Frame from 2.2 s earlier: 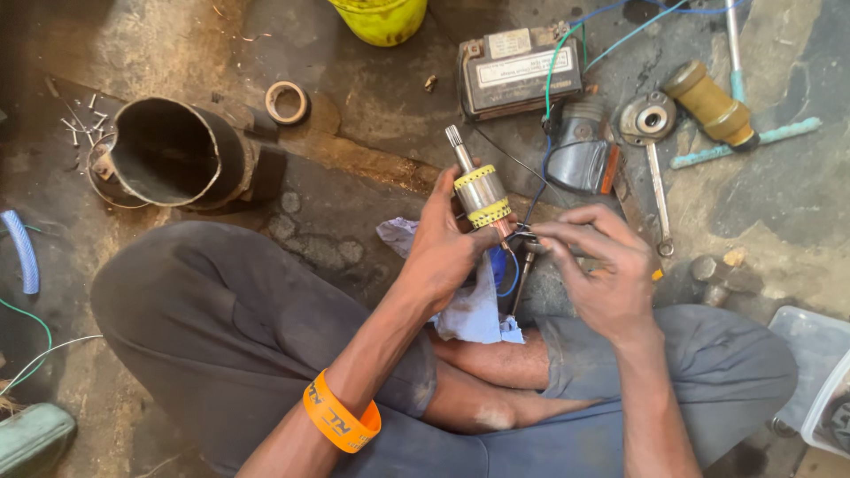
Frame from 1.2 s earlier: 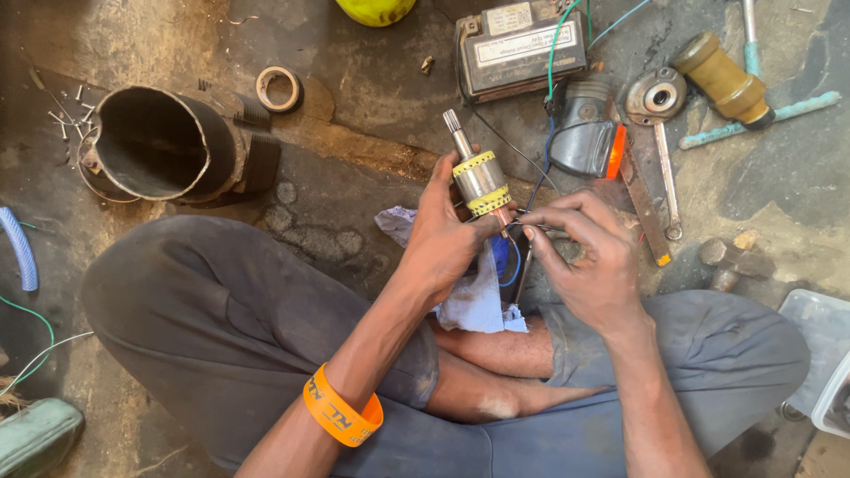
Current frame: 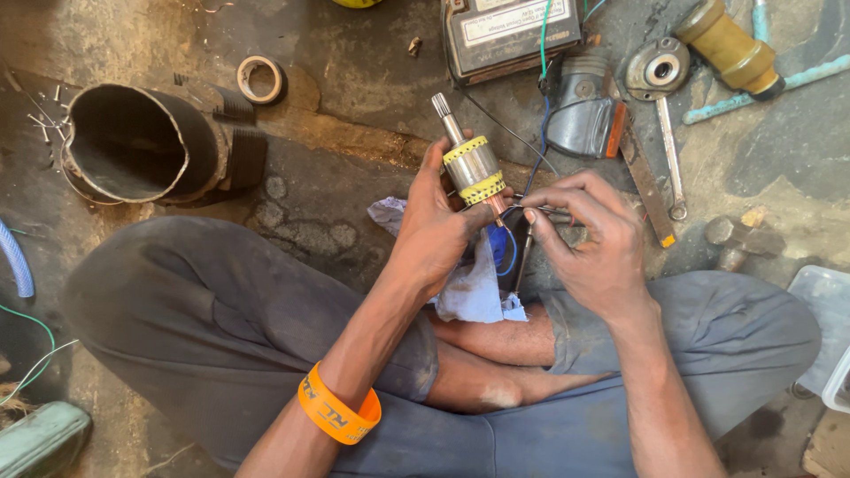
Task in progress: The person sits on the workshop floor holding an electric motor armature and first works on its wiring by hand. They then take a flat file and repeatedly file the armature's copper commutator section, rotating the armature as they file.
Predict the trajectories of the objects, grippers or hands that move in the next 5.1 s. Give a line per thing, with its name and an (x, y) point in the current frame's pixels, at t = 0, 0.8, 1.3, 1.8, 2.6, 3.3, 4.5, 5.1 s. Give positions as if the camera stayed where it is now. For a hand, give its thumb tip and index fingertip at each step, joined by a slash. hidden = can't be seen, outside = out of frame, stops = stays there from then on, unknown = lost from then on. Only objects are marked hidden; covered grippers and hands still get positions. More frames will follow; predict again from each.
motor armature with yellow bands: (473, 169) (483, 164) (488, 166) (488, 167) (492, 166) (499, 164) (511, 168) (511, 166)
blue test wire: (514, 246) (523, 245) (524, 246) (523, 248) (525, 249) (530, 252) (534, 258) (531, 260)
thin black test wire: (513, 134) (522, 131) (526, 133) (523, 130) (530, 130) (538, 131) (552, 133) (555, 133)
left hand: (504, 204)/(471, 134) (500, 211)/(484, 127) (507, 212)/(488, 127) (503, 214)/(487, 128) (501, 220)/(493, 128) (512, 212)/(506, 131) (519, 220)/(515, 134) (516, 219)/(517, 137)
right hand: (530, 214)/(530, 200) (551, 209)/(549, 186) (540, 211)/(542, 194) (542, 212)/(543, 198) (548, 213)/(548, 199) (557, 211)/(560, 197) (562, 220)/(567, 202) (564, 222)/(571, 202)

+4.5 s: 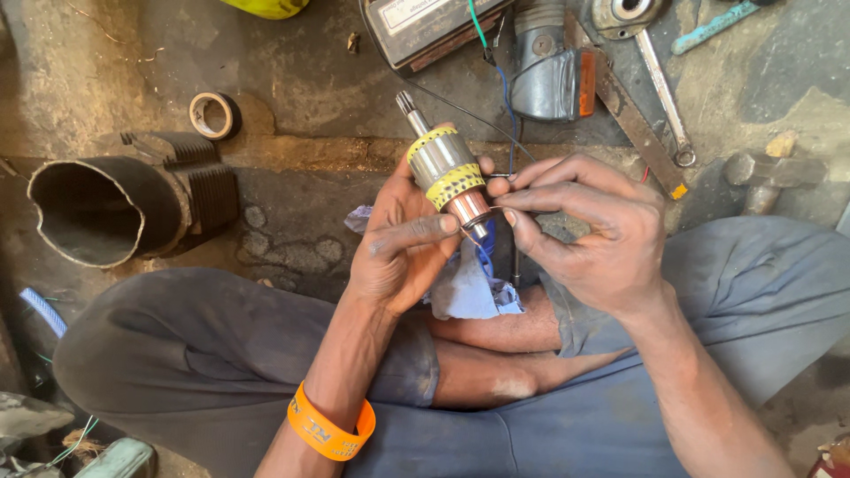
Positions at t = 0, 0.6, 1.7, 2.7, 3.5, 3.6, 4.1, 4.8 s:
blue test wire: (487, 259) (485, 262) (473, 278) (483, 278) (477, 276) (477, 276) (475, 274) (477, 267)
thin black test wire: (478, 119) (483, 119) (483, 120) (492, 102) (488, 101) stops
left hand: (457, 224)/(449, 125) (454, 223)/(452, 128) (441, 246)/(446, 132) (454, 246)/(467, 134) (453, 237)/(463, 128) (453, 236)/(463, 127) (451, 232)/(459, 127) (451, 223)/(480, 168)
right hand: (512, 213)/(510, 193) (515, 214)/(514, 192) (534, 245)/(528, 216) (525, 231)/(531, 208) (527, 233)/(533, 207) (527, 233)/(533, 207) (526, 234)/(531, 207) (520, 230)/(525, 208)

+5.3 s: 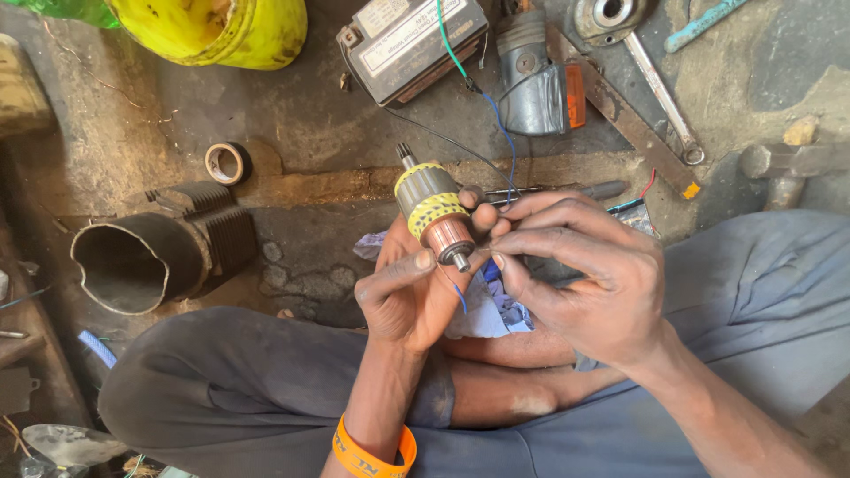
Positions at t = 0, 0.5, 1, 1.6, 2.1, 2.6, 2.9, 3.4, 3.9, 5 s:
motor armature with yellow bands: (430, 202) (433, 201) (432, 201) (434, 209) (438, 211) (435, 211) (435, 211) (430, 211) (413, 216) (399, 224)
blue test wire: (462, 297) (463, 291) (462, 287) (462, 279) (468, 279) (465, 277) (466, 276) (465, 271) (461, 263) (461, 265)
thin black test wire: (450, 141) (446, 140) (442, 139) (446, 142) (448, 142) (444, 145) (444, 144) (437, 144) (439, 147) (424, 156)
left hand: (428, 257)/(463, 200) (430, 253)/(462, 192) (426, 247)/(463, 187) (421, 239)/(454, 193) (426, 237)/(459, 195) (422, 237)/(453, 193) (425, 237)/(453, 193) (423, 236)/(454, 193) (422, 227)/(435, 199) (412, 226)/(421, 209)
right hand: (503, 262)/(500, 240) (500, 256)/(500, 237) (500, 258)/(494, 237) (492, 248)/(492, 230) (493, 247)/(493, 229) (489, 251)/(486, 234) (489, 251)/(483, 234) (486, 249)/(485, 231) (466, 247)/(474, 243) (459, 249)/(464, 239)

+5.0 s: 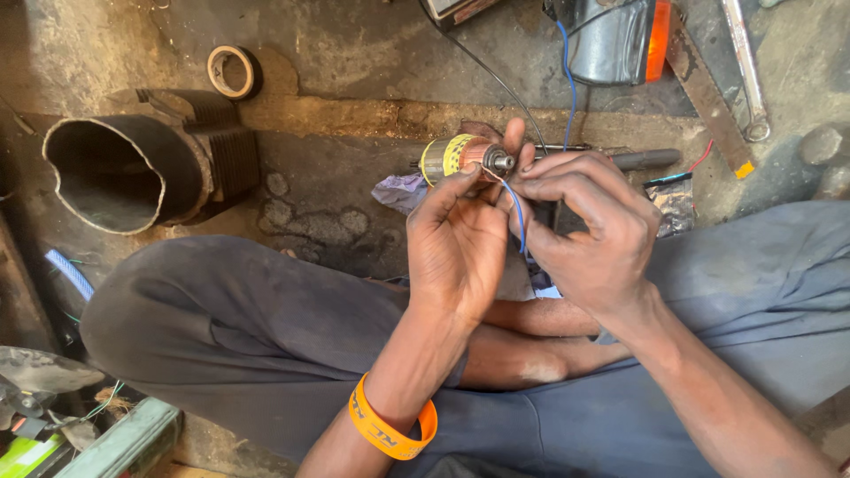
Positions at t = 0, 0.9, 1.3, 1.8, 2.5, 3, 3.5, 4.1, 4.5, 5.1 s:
motor armature with yellow bands: (453, 159) (448, 159) (446, 159) (445, 160) (446, 161) (445, 161) (448, 161) (432, 164) stops
blue test wire: (519, 215) (518, 216) (516, 214) (516, 218) (520, 220) (520, 220) (522, 222) (521, 204) (524, 205) (491, 205)
thin black test wire: (497, 80) (487, 76) (487, 74) (483, 75) (485, 77) (480, 74) (480, 73) (484, 77) (471, 83) (475, 85)
left hand: (469, 164)/(482, 145) (471, 171)/(482, 141) (475, 170)/(473, 140) (479, 170)/(469, 135) (485, 169)/(469, 136) (485, 170)/(461, 136) (488, 170)/(468, 134) (469, 165)/(439, 149) (473, 168)/(434, 153) (472, 169)/(428, 148)
right hand: (517, 198)/(529, 185) (514, 200)/(525, 190) (508, 200)/(524, 193) (508, 202)/(523, 194) (510, 200)/(525, 193) (508, 199)/(523, 191) (508, 197)/(521, 186) (555, 164)/(547, 140) (527, 188)/(525, 167) (504, 204)/(508, 198)

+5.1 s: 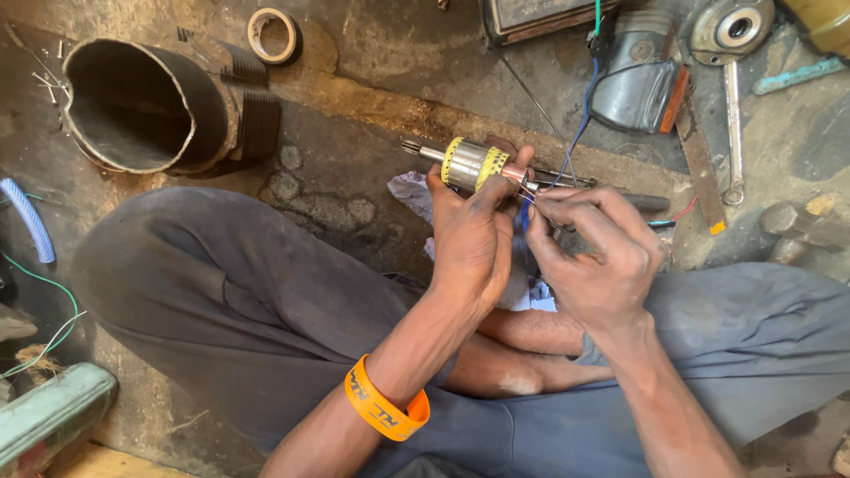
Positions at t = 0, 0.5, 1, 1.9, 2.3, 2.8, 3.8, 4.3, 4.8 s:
motor armature with yellow bands: (473, 165) (473, 165) (475, 166) (488, 169) (488, 179) (481, 186) (458, 225) (470, 231) (490, 242)
blue test wire: (525, 212) (526, 211) (528, 210) (554, 232) (559, 236) (608, 284) (544, 261) (575, 326) (609, 294)
thin black test wire: (531, 100) (533, 97) (550, 102) (576, 108) (591, 107) (557, 113) (548, 125) (548, 124) (557, 117)
left hand: (512, 176)/(468, 149) (515, 177)/(469, 150) (519, 178)/(471, 150) (521, 183)/(499, 155) (532, 199)/(481, 156) (531, 201)/(473, 154) (497, 226)/(462, 201) (510, 237)/(474, 206) (526, 256)/(488, 206)
right hand: (538, 212)/(546, 207) (537, 211)/(545, 201) (542, 210)/(550, 199) (627, 243)/(621, 230) (594, 241)/(596, 222) (586, 234)/(566, 211) (541, 261)/(534, 249) (609, 226)/(567, 239) (706, 213)/(652, 217)

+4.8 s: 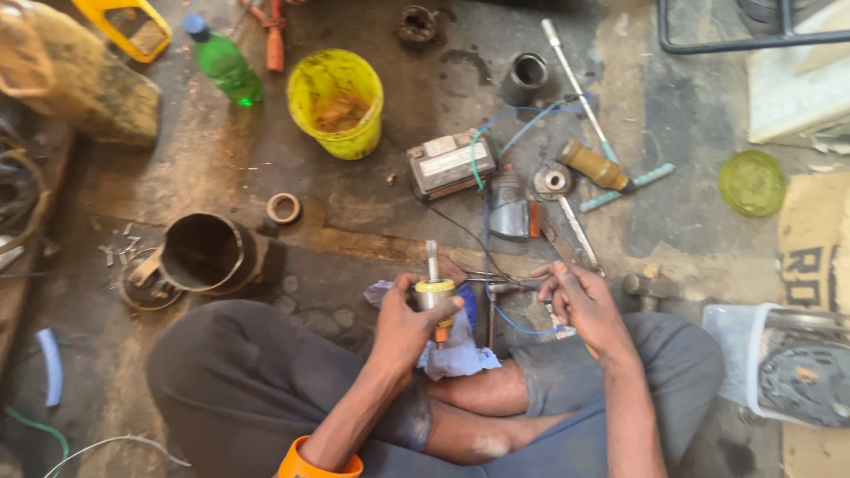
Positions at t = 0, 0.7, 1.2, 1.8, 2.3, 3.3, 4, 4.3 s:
motor armature with yellow bands: (436, 300) (417, 299) (412, 292) (404, 287) (417, 292) stops
flat metal blade with yellow tip: (563, 250) (574, 279) (584, 307) (584, 325) (595, 362) (566, 404) stops
blue test wire: (515, 323) (470, 275) stops
left hand: (458, 302)/(432, 281) (435, 286)/(417, 275) (414, 274)/(421, 280) (432, 288)/(430, 278) (431, 275)/(435, 278) (429, 272)/(436, 275) (426, 271)/(434, 276) (421, 272)/(430, 276)
right hand: (557, 269)/(534, 280) (585, 253)/(588, 228) (572, 321)/(557, 274) (535, 307)/(525, 310) (484, 320)/(473, 301) (461, 325)/(461, 308) stops

